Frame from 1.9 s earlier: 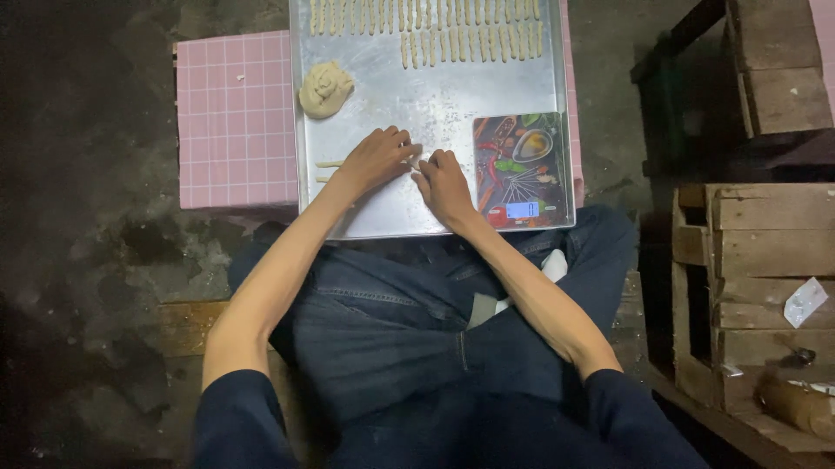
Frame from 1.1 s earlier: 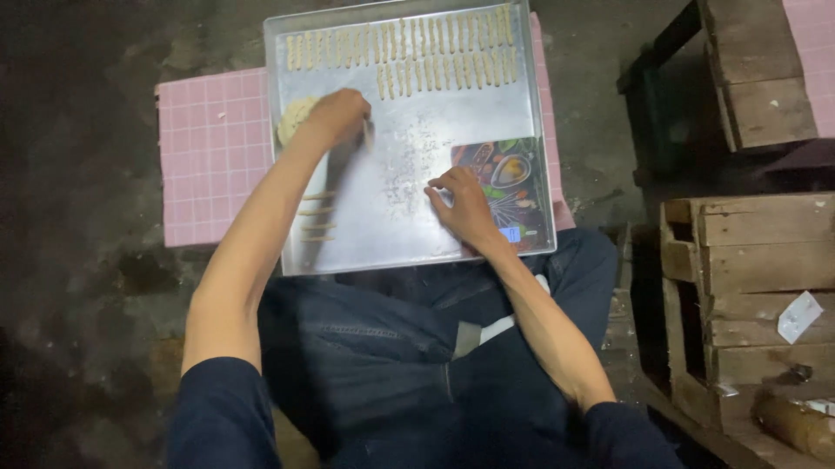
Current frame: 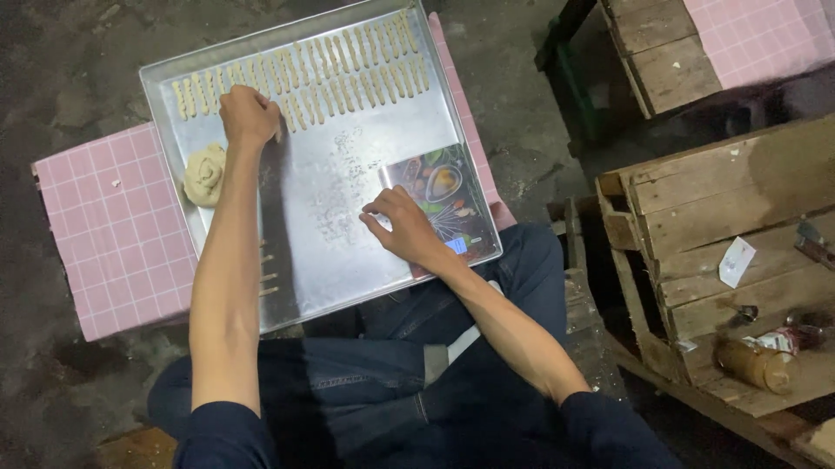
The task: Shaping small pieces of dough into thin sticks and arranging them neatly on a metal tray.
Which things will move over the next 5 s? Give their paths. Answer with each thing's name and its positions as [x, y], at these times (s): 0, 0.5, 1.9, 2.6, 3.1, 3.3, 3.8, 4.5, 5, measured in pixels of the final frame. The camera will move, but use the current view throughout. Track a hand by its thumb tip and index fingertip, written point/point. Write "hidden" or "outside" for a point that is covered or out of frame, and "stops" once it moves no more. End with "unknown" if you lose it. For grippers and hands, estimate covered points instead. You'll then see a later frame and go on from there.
thin dough stick: [265, 259] [265, 259] [265, 259] [265, 259] [267, 258] [269, 256] [398, 201] [434, 201] [360, 243]
left hand: [262, 109]/[265, 121] [257, 102]/[266, 123] [274, 151]/[264, 150] [259, 274]/[253, 270] [256, 269]/[254, 267] [257, 274]/[256, 266] [389, 215]/[393, 203] [331, 249]/[330, 236] [313, 250]/[310, 237]
right hand: [362, 218]/[363, 214] [362, 218]/[364, 215] [367, 223]/[368, 219] [276, 288]/[276, 275] [264, 271]/[267, 262] [269, 268]/[271, 259] [412, 216]/[411, 207] [443, 210]/[442, 205] [358, 254]/[357, 250]

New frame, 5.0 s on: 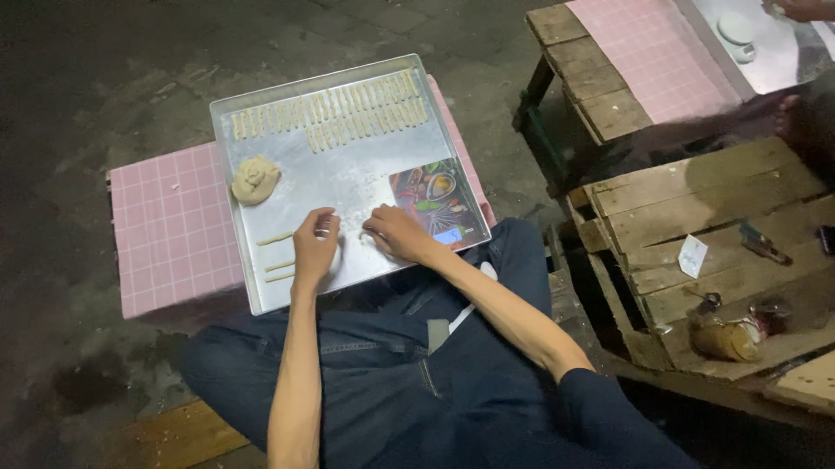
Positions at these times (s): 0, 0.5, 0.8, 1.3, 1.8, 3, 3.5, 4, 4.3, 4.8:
thin dough stick: [369, 232] [360, 225] [349, 217] [354, 214] [347, 203] hidden [344, 225] [324, 189] [341, 207] [342, 222]
left hand: [335, 220]/[332, 212] [385, 253]/[362, 230] [384, 229]/[352, 211] [385, 228]/[350, 204] [355, 196]/[317, 178] [163, 217]/[185, 212] [188, 215]/[199, 212] [201, 218]/[206, 215] stops
right hand: [369, 233]/[368, 231] [382, 219]/[376, 213] [382, 222]/[377, 209] [381, 225]/[377, 211] [386, 229]/[384, 216] [289, 214]/[299, 183] [326, 267]/[332, 236] [274, 206]/[287, 172] [299, 243]/[307, 209] [317, 264]/[323, 236]

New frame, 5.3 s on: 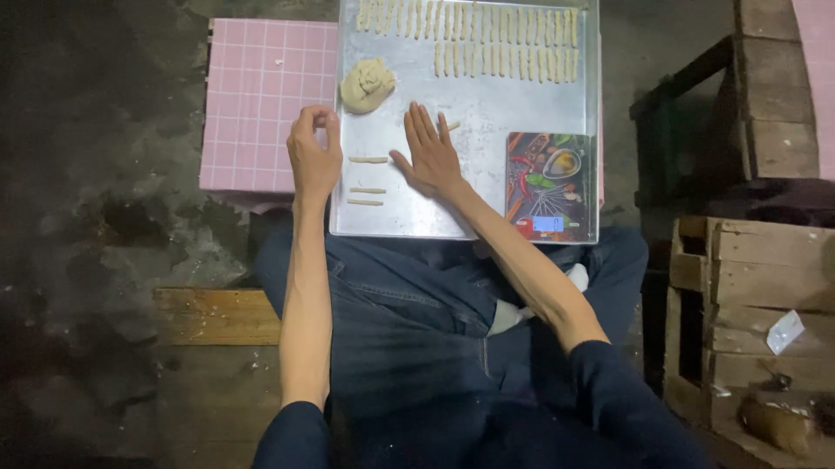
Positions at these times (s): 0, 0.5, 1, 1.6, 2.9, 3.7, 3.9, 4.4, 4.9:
thin dough stick: [441, 130] [443, 168] [438, 146] [445, 173] [450, 187] [466, 167] [465, 168] [470, 186] [476, 186]
left hand: [331, 115]/[330, 114] [336, 116]/[335, 115] [338, 120]/[336, 120] [341, 120]/[340, 118] [427, 194]/[426, 190] [446, 146]/[443, 140] [447, 147]/[444, 140] [473, 165]/[468, 156] [483, 175]/[483, 166]
right hand: [388, 151]/[406, 116] [436, 197]/[455, 166] [425, 157]/[440, 122] [442, 201]/[454, 169] [471, 186]/[471, 182] [486, 171]/[482, 162] stops

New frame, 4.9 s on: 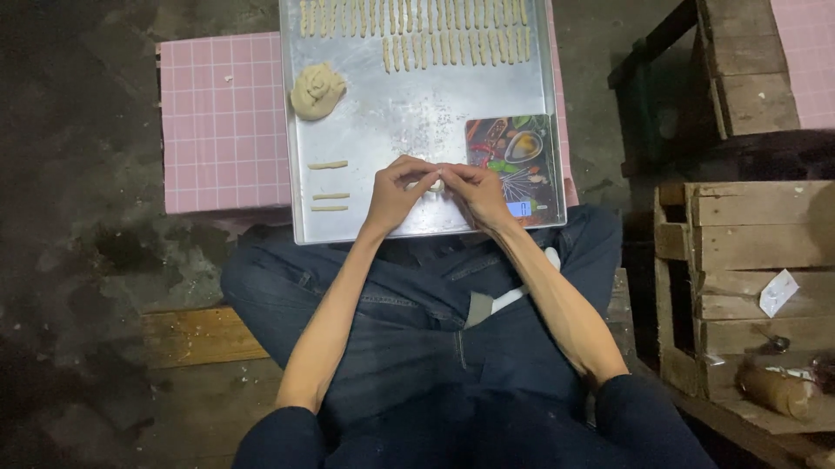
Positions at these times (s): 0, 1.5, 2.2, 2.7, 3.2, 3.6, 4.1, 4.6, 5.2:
thin dough stick: [436, 186] [438, 169] [434, 169] [435, 170] [436, 169] [440, 171] [438, 172] stops

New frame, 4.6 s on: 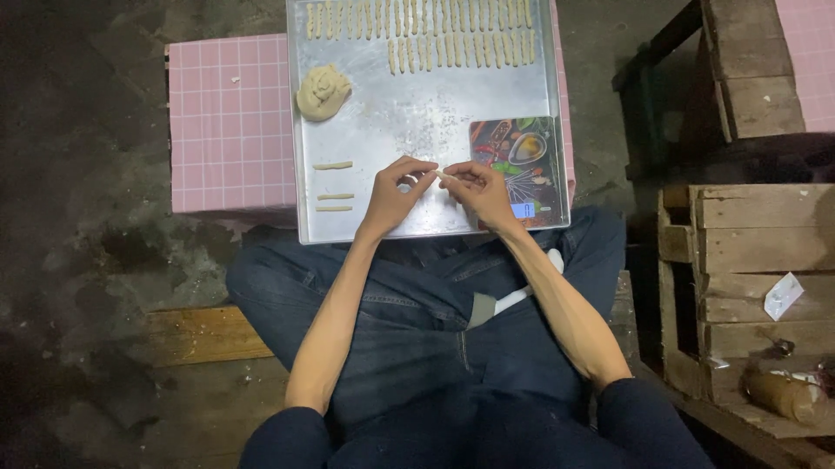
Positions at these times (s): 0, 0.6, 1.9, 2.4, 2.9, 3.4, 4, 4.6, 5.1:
thin dough stick: [444, 176] [440, 179] [431, 181] [408, 170] [387, 79] [388, 72] [388, 65] stops
left hand: [438, 175]/[439, 167] [439, 180]/[438, 170] [428, 178]/[422, 167] [401, 154]/[402, 147] [376, 64]/[384, 65] [378, 54]/[375, 68] [373, 53]/[372, 62] [367, 40]/[372, 47] [367, 48]/[371, 42]
right hand: [443, 179]/[444, 169] [439, 182]/[438, 174] [436, 192]/[431, 180] [438, 195]/[435, 178] [441, 189]/[442, 176] stops

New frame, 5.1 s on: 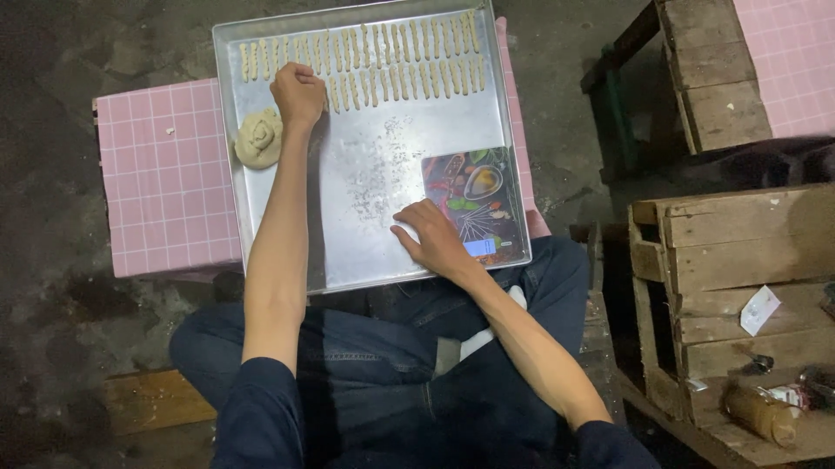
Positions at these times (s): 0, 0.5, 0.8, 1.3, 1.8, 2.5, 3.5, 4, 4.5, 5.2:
thin dough stick: [288, 210] [288, 210] [288, 210] [283, 215] [351, 211] [486, 213] [473, 213] [361, 221] [345, 202] [362, 228]
left hand: [308, 81]/[312, 74] [314, 80]/[315, 75] [290, 92]/[291, 88] [190, 197]/[191, 196] [199, 200]/[203, 197] [252, 208]/[251, 203] [252, 207]/[250, 202] [241, 207]/[237, 201] [233, 205]/[228, 197] [240, 204]/[237, 197]
right hand: [393, 229]/[394, 219] [393, 229]/[394, 218] [393, 230]/[393, 219] [289, 223]/[291, 217] [348, 218]/[348, 210] [519, 204]/[518, 198] [480, 217]/[486, 213] [378, 223]/[372, 212] [323, 222]/[346, 182] [362, 270]/[375, 231]

